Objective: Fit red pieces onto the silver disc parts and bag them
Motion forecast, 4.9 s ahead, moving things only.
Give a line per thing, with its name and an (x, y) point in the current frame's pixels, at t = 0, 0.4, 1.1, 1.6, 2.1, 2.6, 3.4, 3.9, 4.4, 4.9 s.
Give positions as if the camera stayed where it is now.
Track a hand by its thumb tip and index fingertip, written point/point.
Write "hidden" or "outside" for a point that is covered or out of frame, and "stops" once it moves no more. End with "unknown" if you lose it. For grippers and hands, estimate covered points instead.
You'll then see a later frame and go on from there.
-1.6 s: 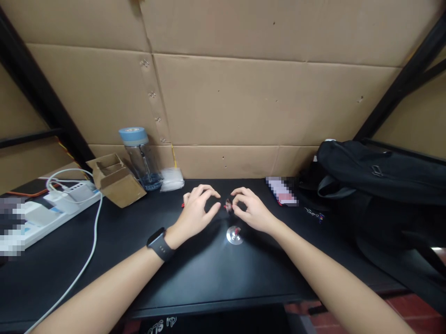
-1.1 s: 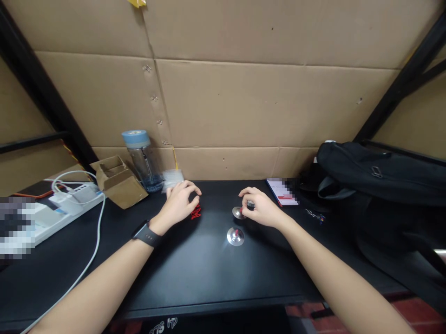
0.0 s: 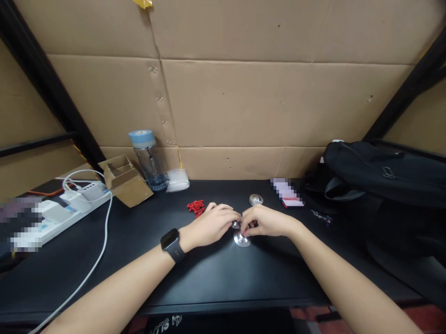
silver disc with red piece: (236, 224) (229, 223) (226, 225) (226, 225) (226, 225) (229, 227) (225, 221) (225, 200) (229, 201) (230, 202)
silver disc with red piece: (242, 238) (247, 226) (247, 226) (247, 227) (247, 226) (247, 225) (245, 221) (244, 192) (233, 201) (233, 202)
small clear plastic bag: hidden hidden hidden (173, 181) (227, 188) stops
left hand: (233, 223)/(244, 225) (230, 219)/(233, 225) (206, 197)/(206, 197) (172, 183)/(171, 185) (218, 186)/(218, 187) (233, 224)/(231, 224) (223, 214)/(222, 219) (222, 200)/(223, 203) (226, 202)/(225, 204) (228, 203)/(228, 206)
right hand: (244, 238)/(241, 237) (253, 223)/(250, 225) (250, 224)/(247, 225) (250, 225)/(247, 225) (249, 226)/(248, 226) (251, 221)/(249, 224) (247, 216)/(247, 220) (251, 192)/(249, 194) (239, 200)/(238, 202) (237, 202)/(236, 204)

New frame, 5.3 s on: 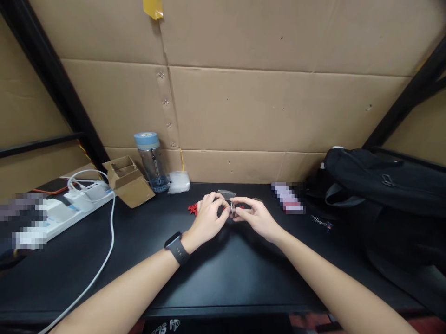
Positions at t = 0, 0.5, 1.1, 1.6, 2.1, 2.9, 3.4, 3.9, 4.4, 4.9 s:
silver disc with red piece: (231, 210) (241, 202) (253, 206) (255, 214) (252, 218) (242, 219) (238, 215) (236, 209) stops
silver disc with red piece: (233, 210) (243, 202) (257, 205) (258, 213) (254, 217) (244, 218) (239, 214) (237, 208) stops
small clear plastic bag: (226, 193) (226, 193) (239, 207) (237, 208) (237, 208) (235, 207) (235, 207) (236, 213) (237, 212) (236, 208)
left hand: (229, 208)/(229, 211) (227, 208)/(228, 198) (237, 225)/(240, 220) (235, 231)/(244, 222) (234, 232)/(245, 227) (232, 233)/(245, 228) (232, 232)/(245, 228) (229, 232)/(243, 233) (231, 216)/(229, 215) (226, 211)/(227, 198)
right hand: (237, 209)/(231, 200) (241, 209)/(239, 197) (250, 215)/(247, 206) (254, 224)/(251, 216) (249, 228)/(253, 220) (248, 225)/(244, 224) (241, 218)/(246, 218) (240, 208)/(244, 205) (245, 217)/(244, 216) (244, 211)/(239, 200)

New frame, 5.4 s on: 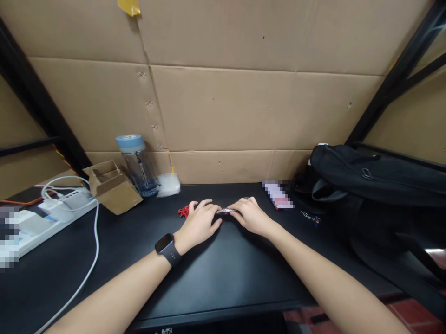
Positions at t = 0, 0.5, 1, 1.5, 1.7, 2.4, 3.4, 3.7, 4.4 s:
silver disc with red piece: (224, 212) (198, 189) (195, 188) (191, 186) stops
silver disc with red piece: (225, 212) (199, 189) (195, 188) (191, 186) stops
small clear plastic bag: (224, 212) (198, 189) (198, 188) (189, 186) stops
silver disc: hidden hidden hidden (246, 202) (246, 202) (247, 202) (222, 208) stops
small red piece: hidden hidden hidden hidden hidden (214, 199) (221, 207) stops
left hand: (221, 219)/(223, 213) (194, 190)/(195, 190) (195, 192)/(201, 193) (193, 196)/(194, 198) (193, 203)/(192, 206) (213, 201)/(216, 199) (219, 209)/(220, 210) stops
right hand: (231, 212)/(226, 213) (239, 200)/(237, 196) (244, 201)/(240, 200) (247, 206)/(242, 199) (247, 206)/(243, 201) (249, 205)/(244, 201) (223, 219)/(227, 205) (222, 221)/(227, 208) (224, 217)/(225, 210)

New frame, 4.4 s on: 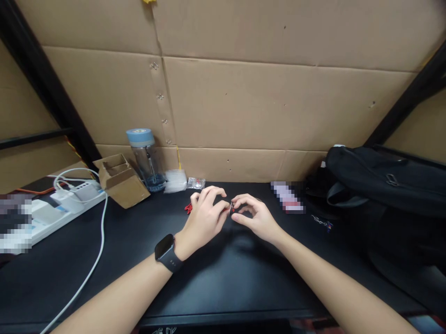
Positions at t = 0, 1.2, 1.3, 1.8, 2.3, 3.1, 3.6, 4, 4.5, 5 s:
silver disc: (231, 208) (242, 225) (241, 227) stops
silver disc: hidden hidden hidden (255, 203) (254, 204) (239, 202) (232, 207) stops
small red piece: (229, 208) (244, 223) (244, 224) (244, 227) (244, 227) (244, 227) hidden hidden hidden hidden
small red piece: hidden hidden hidden hidden (186, 206) (225, 203) (230, 208) stops
left hand: (226, 208)/(228, 209) (192, 203)/(194, 204) (191, 202)/(195, 204) (189, 202)/(188, 205) (186, 202)/(185, 205) (224, 203)/(224, 204) (227, 206)/(228, 207) (227, 208)/(228, 208) stops
right hand: (233, 217)/(235, 210) (246, 220)/(247, 223) (244, 220)/(247, 224) (256, 208)/(250, 202) (258, 208)/(252, 203) (239, 212)/(241, 194) (232, 222)/(236, 201) (231, 222)/(235, 202) (230, 223)/(232, 205) (236, 214)/(236, 217)

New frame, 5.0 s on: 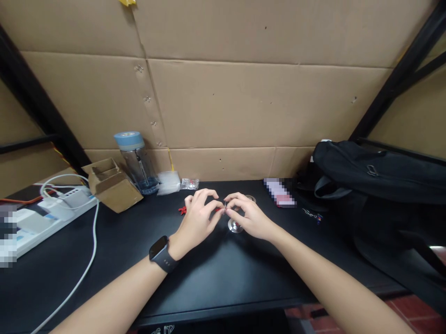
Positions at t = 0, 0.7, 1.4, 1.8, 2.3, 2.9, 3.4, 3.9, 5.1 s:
silver disc: (235, 225) (235, 225) (232, 202) (227, 202) (225, 205) (223, 206) (231, 201) (231, 201) (242, 191)
silver disc: (225, 206) (221, 228) (219, 212) (220, 203) (223, 205) (223, 206) (230, 201) (230, 201) (240, 191)
small red piece: hidden (237, 222) (236, 202) (233, 202) hidden hidden (236, 204) (236, 204) (246, 194)
small red piece: (224, 208) (221, 225) (216, 211) (217, 204) (218, 204) (218, 205) (224, 205) (224, 204) (234, 196)
small clear plastic bag: hidden hidden hidden hidden hidden hidden (168, 179) (166, 181) (218, 201)
left hand: (221, 208)/(222, 208) (223, 224)/(223, 227) (216, 209)/(215, 215) (218, 203)/(219, 206) (219, 204)/(219, 205) (219, 206)/(220, 207) (164, 190)/(168, 185) (160, 181)/(162, 182) (212, 197)/(214, 195)
right hand: (228, 211)/(228, 215) (238, 226)/(233, 223) (238, 201)/(237, 206) (233, 201)/(233, 206) (228, 206)/(229, 207) (225, 213)/(222, 198) (230, 209)/(229, 194) (230, 209)/(229, 194) (240, 199)/(238, 186)

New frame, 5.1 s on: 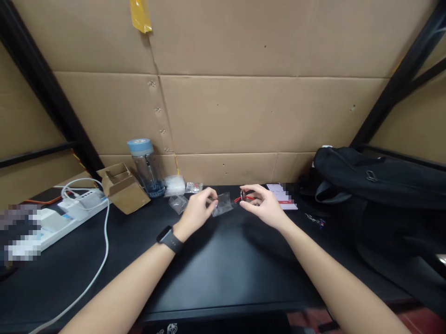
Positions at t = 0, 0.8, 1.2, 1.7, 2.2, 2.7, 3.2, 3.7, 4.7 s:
silver disc: (244, 195) (247, 208) (249, 211) (249, 212) (243, 219) (233, 218) (228, 211) (228, 210) (231, 212)
silver disc: (242, 195) (245, 209) (247, 212) (247, 213) (242, 220) (231, 219) (228, 212) (228, 211) (230, 213)
small red piece: (248, 199) (251, 207) (252, 210) (252, 211) hidden hidden hidden hidden hidden
small clear plastic bag: (222, 204) (232, 213) (233, 208) (228, 209) (227, 209) (227, 208) (226, 211) (229, 215) (230, 208)
left hand: (216, 201)/(217, 199) (224, 215)/(224, 214) (229, 221)/(236, 214) (229, 222)/(234, 219) (231, 228)/(236, 220) (229, 228)/(235, 212) (230, 229)/(236, 209) (229, 229)/(229, 206) (220, 210)/(220, 209)
right hand: (242, 203)/(241, 190) (245, 217)/(243, 209) (247, 219)/(244, 213) (248, 222)/(245, 214) (237, 230)/(240, 223) (236, 224)/(236, 220) (234, 213)/(237, 207) (235, 210)/(232, 207) (239, 210)/(240, 208)

